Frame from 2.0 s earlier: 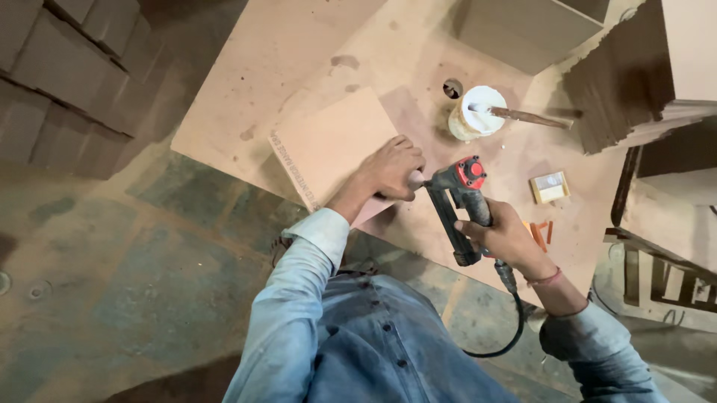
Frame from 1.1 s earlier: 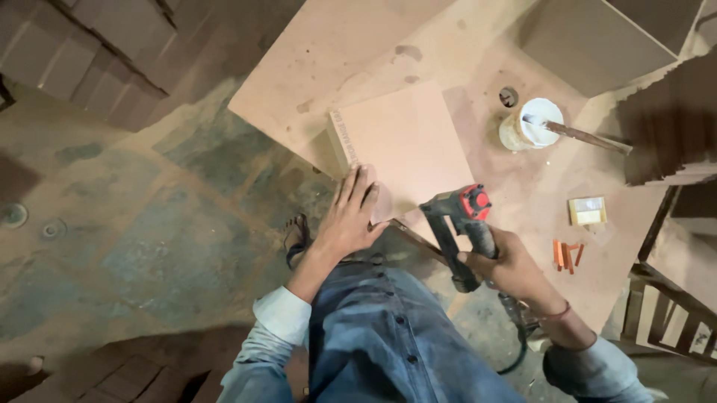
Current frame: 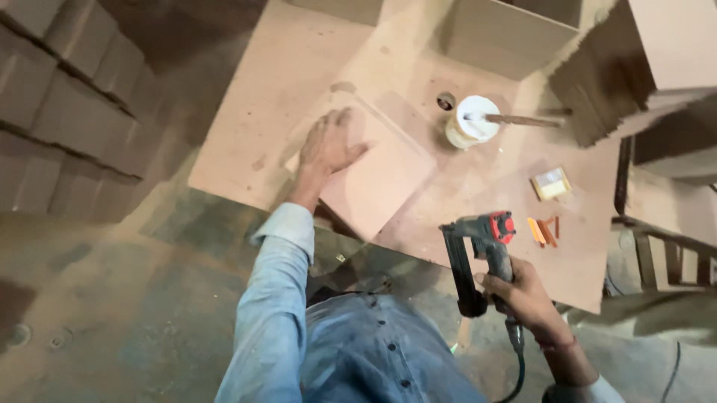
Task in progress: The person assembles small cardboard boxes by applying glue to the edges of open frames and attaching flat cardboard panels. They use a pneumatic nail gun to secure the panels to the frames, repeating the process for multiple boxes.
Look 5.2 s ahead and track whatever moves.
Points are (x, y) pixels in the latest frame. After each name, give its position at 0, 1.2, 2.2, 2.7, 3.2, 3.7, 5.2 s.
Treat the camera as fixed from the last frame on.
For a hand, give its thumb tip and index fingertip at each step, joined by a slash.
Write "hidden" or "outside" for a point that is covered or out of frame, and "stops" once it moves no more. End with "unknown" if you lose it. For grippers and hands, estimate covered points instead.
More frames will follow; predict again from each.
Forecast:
red and black pneumatic nail gun: (484, 255) (456, 242) (446, 241) (462, 274) (460, 277) (414, 275) (421, 277)
closed cardboard box with printed edge: (367, 166) (370, 175) (364, 175) (380, 181) (372, 180) (353, 178) (348, 173)
left hand: (372, 145)/(349, 106) (374, 235)/(381, 213) (326, 193)/(322, 153) (348, 239)/(341, 207) (338, 237)/(332, 208) (309, 233)/(311, 210) (318, 230)/(307, 211)
right hand: (480, 278)/(477, 266) (445, 265)/(443, 251) (423, 260)/(429, 260) (454, 289)/(455, 276) (439, 290)/(444, 292) (378, 288)/(384, 284) (382, 286)/(392, 287)

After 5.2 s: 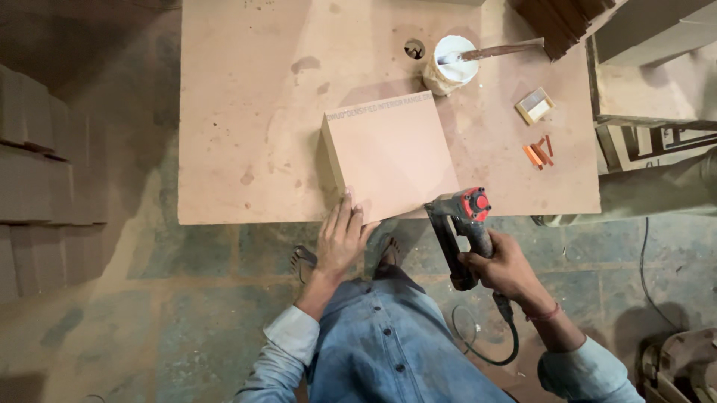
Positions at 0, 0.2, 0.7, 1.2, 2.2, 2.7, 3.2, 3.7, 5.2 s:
red and black pneumatic nail gun: (463, 229) (493, 217) (528, 153) (520, 137) stops
closed cardboard box with printed edge: (389, 157) (394, 156) (440, 154) (433, 147) outside hidden hidden hidden hidden
open cardboard box frame: outside outside outside outside outside outside outside outside (387, 123)
wooden-handled glue brush: (496, 50) (496, 50) (496, 50) (496, 50) (496, 50) (496, 50) (496, 50) (496, 50) (481, 59)
left hand: (376, 223)/(359, 208) (380, 221)/(363, 207) (419, 201)/(383, 192) (419, 193)/(391, 184) unknown
right hand: (463, 256)/(472, 255) (494, 237)/(499, 239) (571, 153)/(572, 148) (485, 140)/(467, 126) unknown

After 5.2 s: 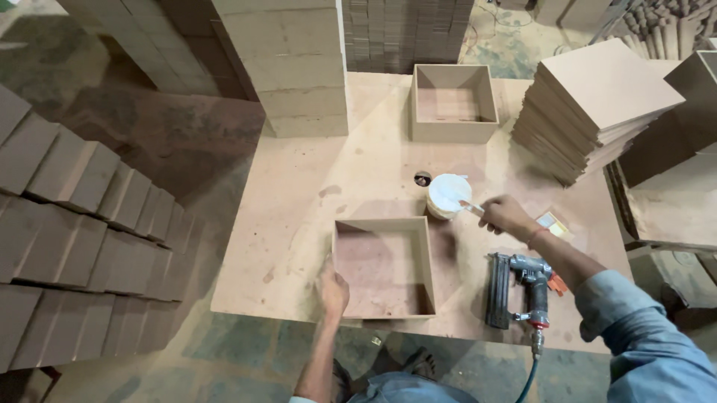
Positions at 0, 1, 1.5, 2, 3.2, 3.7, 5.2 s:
open cardboard box frame: (382, 266) (362, 262) (361, 259) (365, 262) (373, 262) (369, 260) (380, 248)
wooden-handled glue brush: (479, 212) (436, 270) (437, 315) (427, 303) (355, 346) (431, 324) (477, 206)
left hand: (335, 267)/(332, 244) (323, 245)/(325, 225) (322, 276)/(314, 258) (303, 296)/(306, 261) (309, 290)/(321, 258) (364, 319)/(363, 310) (359, 285)/(337, 268)
right hand: (481, 214)/(474, 217) (458, 286)/(441, 266) (452, 332)/(441, 311) (421, 341)/(414, 320) (367, 367)/(360, 340) (426, 346)/(432, 326) (583, 119)/(603, 105)

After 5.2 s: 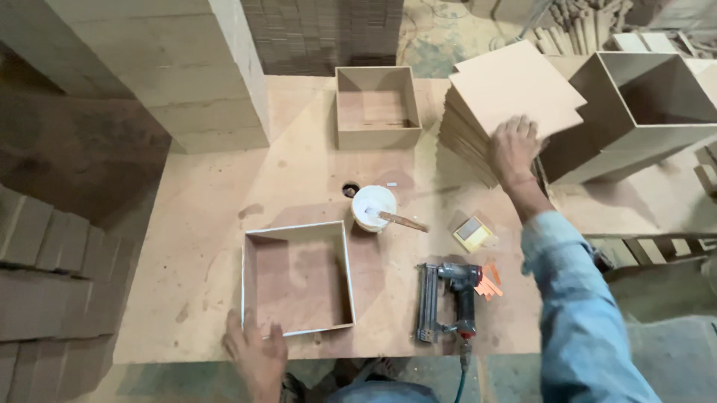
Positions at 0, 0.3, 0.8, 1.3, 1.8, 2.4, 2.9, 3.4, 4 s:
red and black pneumatic nail gun: (450, 299) (450, 299) (450, 299) (450, 299) (450, 299) (452, 300) (423, 341) (378, 362) (351, 366)
open cardboard box frame: (298, 279) (292, 281) (296, 299) (292, 296) (296, 294) (295, 290) (292, 293) (284, 295) (285, 294)
flat square cardboard panel: (519, 90) (482, 98) (273, 288) (268, 298) (280, 291) (285, 289) (275, 294) (261, 300) (260, 299)
left hand: (277, 323)/(251, 307) (324, 299)/(304, 287) (281, 333)/(243, 300) (274, 338)/(242, 306) (268, 339)/(245, 314) (262, 343)/(245, 322) (264, 344)/(245, 321) (262, 348)/(245, 324) (256, 348)/(246, 323)
right hand: (492, 130)/(510, 115) (510, 151)/(515, 145) (344, 298)/(350, 279) (334, 309)/(343, 284) (352, 330)/(354, 312) (446, 311)/(469, 307) (408, 357)/(409, 361) (354, 391)/(360, 389) (325, 402)/(333, 396)

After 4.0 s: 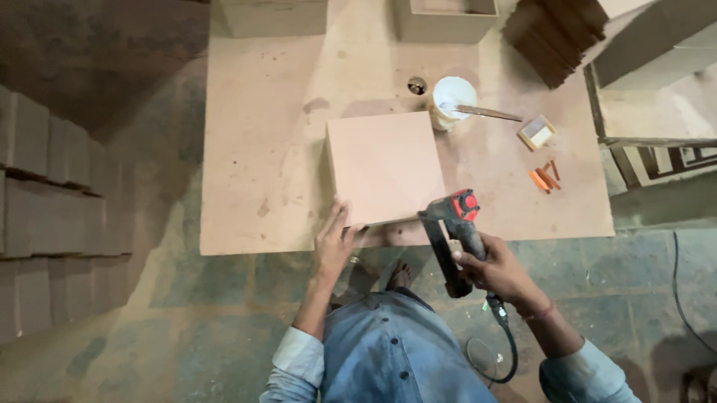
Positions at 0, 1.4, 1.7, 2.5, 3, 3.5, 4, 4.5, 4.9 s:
red and black pneumatic nail gun: (453, 235) (399, 239) (474, 245) (478, 191) (466, 185) (440, 205) (413, 222) (408, 232) (491, 226)
open cardboard box frame: (384, 175) (377, 175) (359, 162) (350, 167) (350, 167) (354, 171) (353, 174) (350, 175) (360, 152)
flat square cardboard panel: (387, 168) (383, 168) (361, 151) (349, 161) (348, 161) (353, 165) (353, 167) (351, 167) (361, 144)
left hand: (358, 225)/(346, 203) (343, 231)/(344, 206) (313, 168)/(311, 134) (419, 188)/(417, 163) (419, 187)/(418, 164) (365, 229)/(330, 204) (349, 238)/(331, 213) (348, 234)/(323, 212) (354, 141)/(309, 115)
right hand: (455, 255)/(457, 251) (398, 263)/(402, 261) (466, 259)/(474, 268) (491, 209)/(484, 203) (472, 204)/(469, 197) (448, 227)/(442, 214) (422, 247)/(421, 237) (414, 256)/(409, 243) (488, 245)/(494, 247)

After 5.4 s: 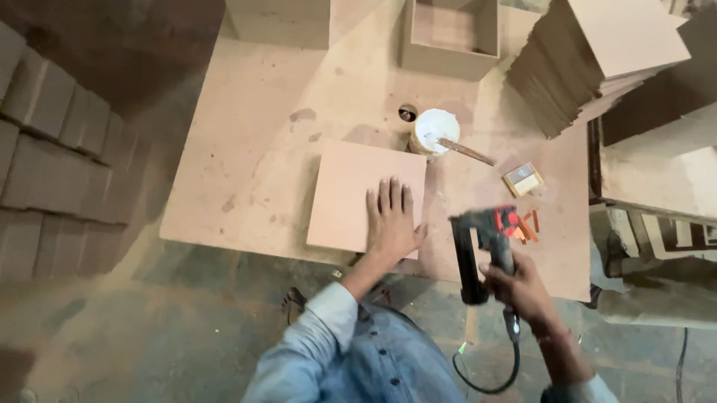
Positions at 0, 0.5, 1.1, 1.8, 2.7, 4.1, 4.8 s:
red and black pneumatic nail gun: (485, 246) (451, 207) (452, 205) (424, 257) (443, 283) (385, 286) (409, 273)
open cardboard box frame: (367, 201) (349, 206) (347, 207) (346, 213) (357, 208) (348, 211) (347, 209)
flat square cardboard panel: (367, 197) (347, 201) (347, 201) (345, 206) (358, 202) (351, 205) (351, 204)
left hand: (427, 226)/(405, 187) (386, 247)/(388, 209) (387, 245)/(390, 208) (363, 289)/(357, 227) (336, 260)/(323, 238) (309, 272)/(315, 250) (299, 282)/(314, 251)
right hand: (484, 267)/(482, 254) (459, 229)/(455, 216) (458, 231)/(456, 219) (435, 284)/(427, 263) (441, 310)/(439, 292) (380, 315)/(382, 294) (410, 297)/(414, 294)

